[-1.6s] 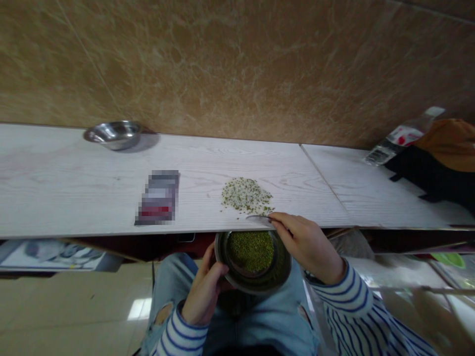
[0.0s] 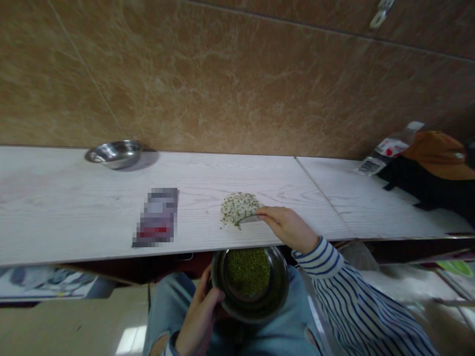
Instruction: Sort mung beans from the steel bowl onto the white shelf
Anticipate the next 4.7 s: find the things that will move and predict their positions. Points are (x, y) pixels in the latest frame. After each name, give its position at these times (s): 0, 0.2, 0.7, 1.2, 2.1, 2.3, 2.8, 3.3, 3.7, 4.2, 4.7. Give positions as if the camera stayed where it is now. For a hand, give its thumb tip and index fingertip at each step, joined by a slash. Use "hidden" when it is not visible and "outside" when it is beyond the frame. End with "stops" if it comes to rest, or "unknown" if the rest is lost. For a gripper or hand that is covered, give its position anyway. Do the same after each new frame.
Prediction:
small clear plastic scraper: (249, 218) (245, 213) (252, 208) (254, 223) (257, 230) (256, 225) (256, 232) (259, 237) (255, 230) (249, 232) (246, 233)
right hand: (263, 217)/(253, 214) (259, 211)/(249, 209) (268, 208)/(258, 205) (268, 224)/(257, 220) (274, 232)/(264, 228) (272, 228)/(262, 224) (274, 235)/(263, 231) (277, 239)/(267, 235) (271, 233)/(262, 228) (267, 233)/(257, 229) (262, 234)/(251, 231)

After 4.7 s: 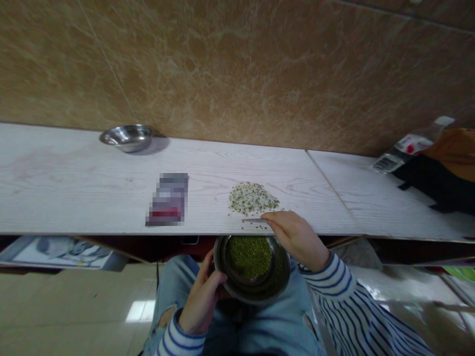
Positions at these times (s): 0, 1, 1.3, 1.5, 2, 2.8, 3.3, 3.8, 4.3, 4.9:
steel bowl of mung beans: (252, 265) (251, 262) (250, 265) (254, 267) (239, 270) (247, 266) (239, 263) (241, 264) (243, 264) (245, 265)
small clear plastic scraper: (254, 221) (244, 230) (254, 234) (268, 230) (290, 220) (301, 201) (287, 201) (275, 199) (263, 195) (251, 198)
left hand: (226, 271)/(221, 245) (227, 268)/(223, 243) (227, 271)/(222, 245) (229, 274)/(225, 249) (212, 280)/(209, 253) (224, 270)/(218, 252) (215, 269)/(211, 248) (217, 269)/(212, 248) (220, 270)/(215, 249) (220, 271)/(214, 250)
right hand: (270, 223)/(260, 219) (259, 236)/(248, 230) (273, 241)/(262, 234) (286, 238)/(277, 229) (305, 229)/(299, 221) (310, 205)/(306, 198) (292, 203)/(292, 193) (280, 199)/(278, 190) (271, 198)/(269, 189) (262, 200)/(255, 194)

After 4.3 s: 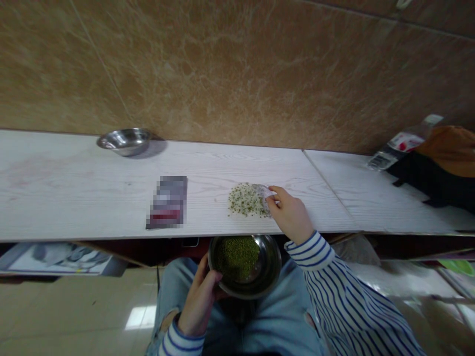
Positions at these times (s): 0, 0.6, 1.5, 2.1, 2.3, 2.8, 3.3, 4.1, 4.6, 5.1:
small clear plastic scraper: (262, 195) (250, 198) (253, 220) (248, 204) (250, 203) (253, 208) (270, 215) (270, 219) (270, 220) (266, 216)
right hand: (270, 198)/(267, 188) (261, 200)/(253, 194) (268, 221)/(259, 215) (259, 201)/(250, 199) (262, 201)/(253, 197) (269, 209)/(259, 204) (285, 219)/(276, 213) (286, 225)/(276, 217) (287, 226)/(278, 218) (281, 220)/(272, 213)

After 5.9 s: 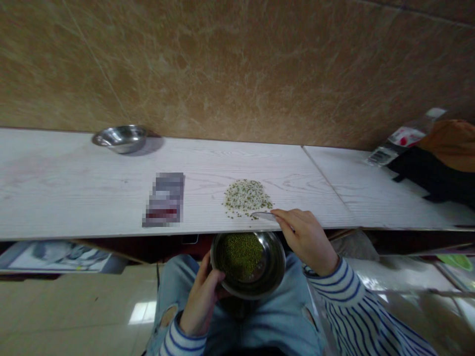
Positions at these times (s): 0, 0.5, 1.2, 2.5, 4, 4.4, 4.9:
small clear plastic scraper: (262, 216) (259, 215) (257, 214) (246, 214) (250, 215) (236, 225) (251, 221)
right hand: (279, 221)/(270, 213) (276, 219)/(267, 213) (273, 219)/(264, 212) (261, 216)/(252, 211) (264, 220)/(256, 213) (252, 232)/(241, 224) (266, 228)/(258, 219)

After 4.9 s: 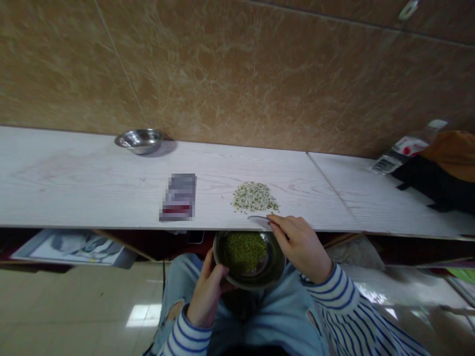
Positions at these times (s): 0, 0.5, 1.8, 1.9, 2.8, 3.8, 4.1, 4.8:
steel bowl of mung beans: (249, 257) (248, 265) (258, 266) (259, 267) (259, 265) (269, 264) stops
small clear plastic scraper: (259, 220) (275, 212) (260, 188) (261, 193) (264, 201) (290, 206) (301, 214) (293, 217)
left hand: (228, 265)/(222, 243) (222, 268)/(215, 248) (233, 268)/(228, 249) (233, 267)/(229, 248) (234, 266)/(228, 250) (245, 265)/(238, 247) stops
right hand: (273, 227)/(266, 217) (285, 220)/(281, 206) (269, 191)/(263, 188) (270, 193)/(264, 190) (276, 202)/(270, 199) (303, 210)/(297, 205) (313, 221)/(308, 214) (308, 226)/(300, 218)

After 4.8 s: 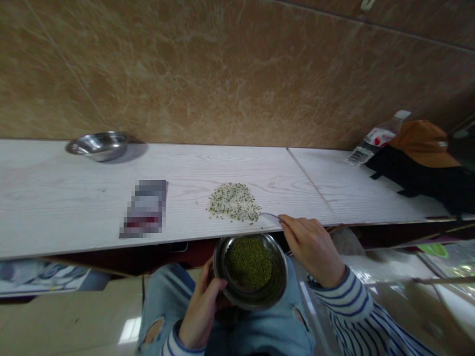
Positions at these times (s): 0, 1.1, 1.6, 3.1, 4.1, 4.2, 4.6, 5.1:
steel bowl of mung beans: (250, 269) (250, 269) (249, 268) (230, 265) (234, 266) (235, 267) stops
small clear plastic scraper: (270, 219) (263, 224) (259, 227) (235, 229) (247, 198) (245, 200) (243, 214) (245, 216)
left hand: (224, 276)/(218, 255) (222, 275)/(217, 255) (223, 275)/(218, 254) (202, 271)/(199, 250) (207, 275)/(202, 253) (209, 275)/(204, 253) (211, 275)/(207, 254) (211, 275)/(208, 253)
right hand: (285, 226)/(277, 219) (278, 229)/(270, 223) (276, 231)/(267, 225) (251, 232)/(242, 226) (259, 199)/(253, 196) (258, 201)/(251, 198) (257, 214)/(249, 209) (260, 219)/(253, 214)

